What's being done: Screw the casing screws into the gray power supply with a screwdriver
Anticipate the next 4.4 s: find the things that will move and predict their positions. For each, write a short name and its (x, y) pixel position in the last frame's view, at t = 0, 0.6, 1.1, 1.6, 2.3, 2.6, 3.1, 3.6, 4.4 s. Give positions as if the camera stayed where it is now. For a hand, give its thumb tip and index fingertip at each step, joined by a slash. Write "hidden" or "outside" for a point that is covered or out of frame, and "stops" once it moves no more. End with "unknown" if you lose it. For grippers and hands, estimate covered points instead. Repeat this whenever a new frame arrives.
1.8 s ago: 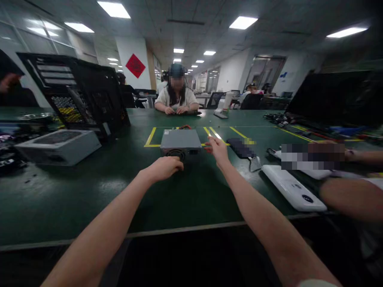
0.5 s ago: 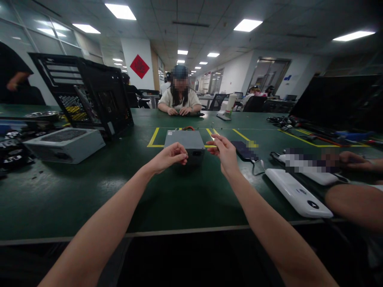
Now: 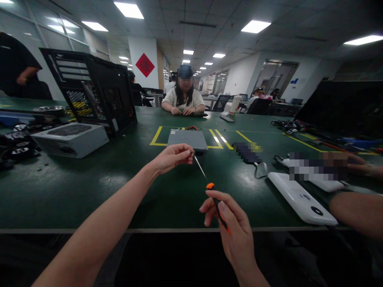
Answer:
orange and black screwdriver: (212, 191) (209, 195) (206, 194) (199, 196) (199, 192) (198, 189) (197, 185) (201, 185) (196, 184)
small casing screw: (194, 154) (193, 159) (190, 160) (189, 163) (192, 161) (193, 157) (193, 157) (197, 160) (192, 158)
left hand: (193, 153)/(192, 153) (194, 156)/(193, 159) (193, 159)/(191, 163) (192, 159)/(189, 163) (197, 155)/(192, 161) (195, 152)/(194, 157) (195, 150)/(193, 157) (193, 149)/(198, 157) (193, 153)/(194, 159)
right hand: (220, 201)/(209, 194) (217, 208)/(204, 200) (209, 203)/(208, 187) (200, 195)/(199, 194) (200, 190)/(192, 190) (198, 187)/(195, 187) (198, 183)/(192, 183) (202, 182)/(198, 182) (196, 182)/(194, 182)

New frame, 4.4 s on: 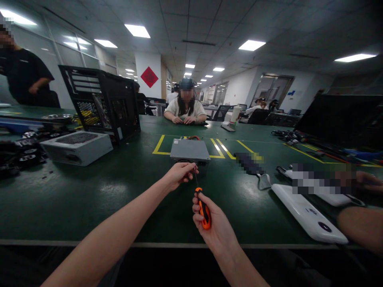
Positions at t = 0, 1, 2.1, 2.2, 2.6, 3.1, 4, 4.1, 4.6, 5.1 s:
orange and black screwdriver: (199, 195) (201, 188) (211, 176) (211, 175) (205, 178) (208, 181) (208, 178) stops
left hand: (196, 164)/(197, 170) (193, 164)/(199, 167) (194, 170)/(197, 167) (193, 170)/(196, 167) (195, 171)/(197, 167) (195, 171)/(197, 167) (189, 165)/(194, 163) (188, 165)/(193, 162) (190, 168)/(196, 165) (189, 168)/(195, 166)
right hand: (200, 194)/(197, 194) (201, 185)/(199, 186) (214, 178)/(213, 175) (215, 181)/(212, 178) (205, 188)/(201, 187) (208, 189)/(205, 188) stops

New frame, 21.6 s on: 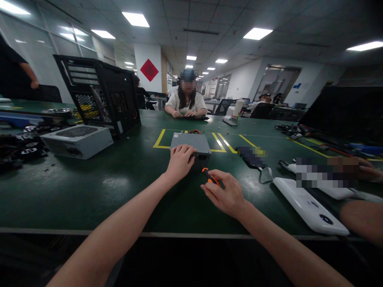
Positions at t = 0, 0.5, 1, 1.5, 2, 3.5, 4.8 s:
orange and black screwdriver: (207, 173) (207, 171) (203, 173) (200, 169) stops
right hand: (206, 185)/(207, 185) (210, 184)/(205, 183) (207, 187)/(202, 189) (204, 183)/(199, 181) (203, 184)/(197, 183) stops

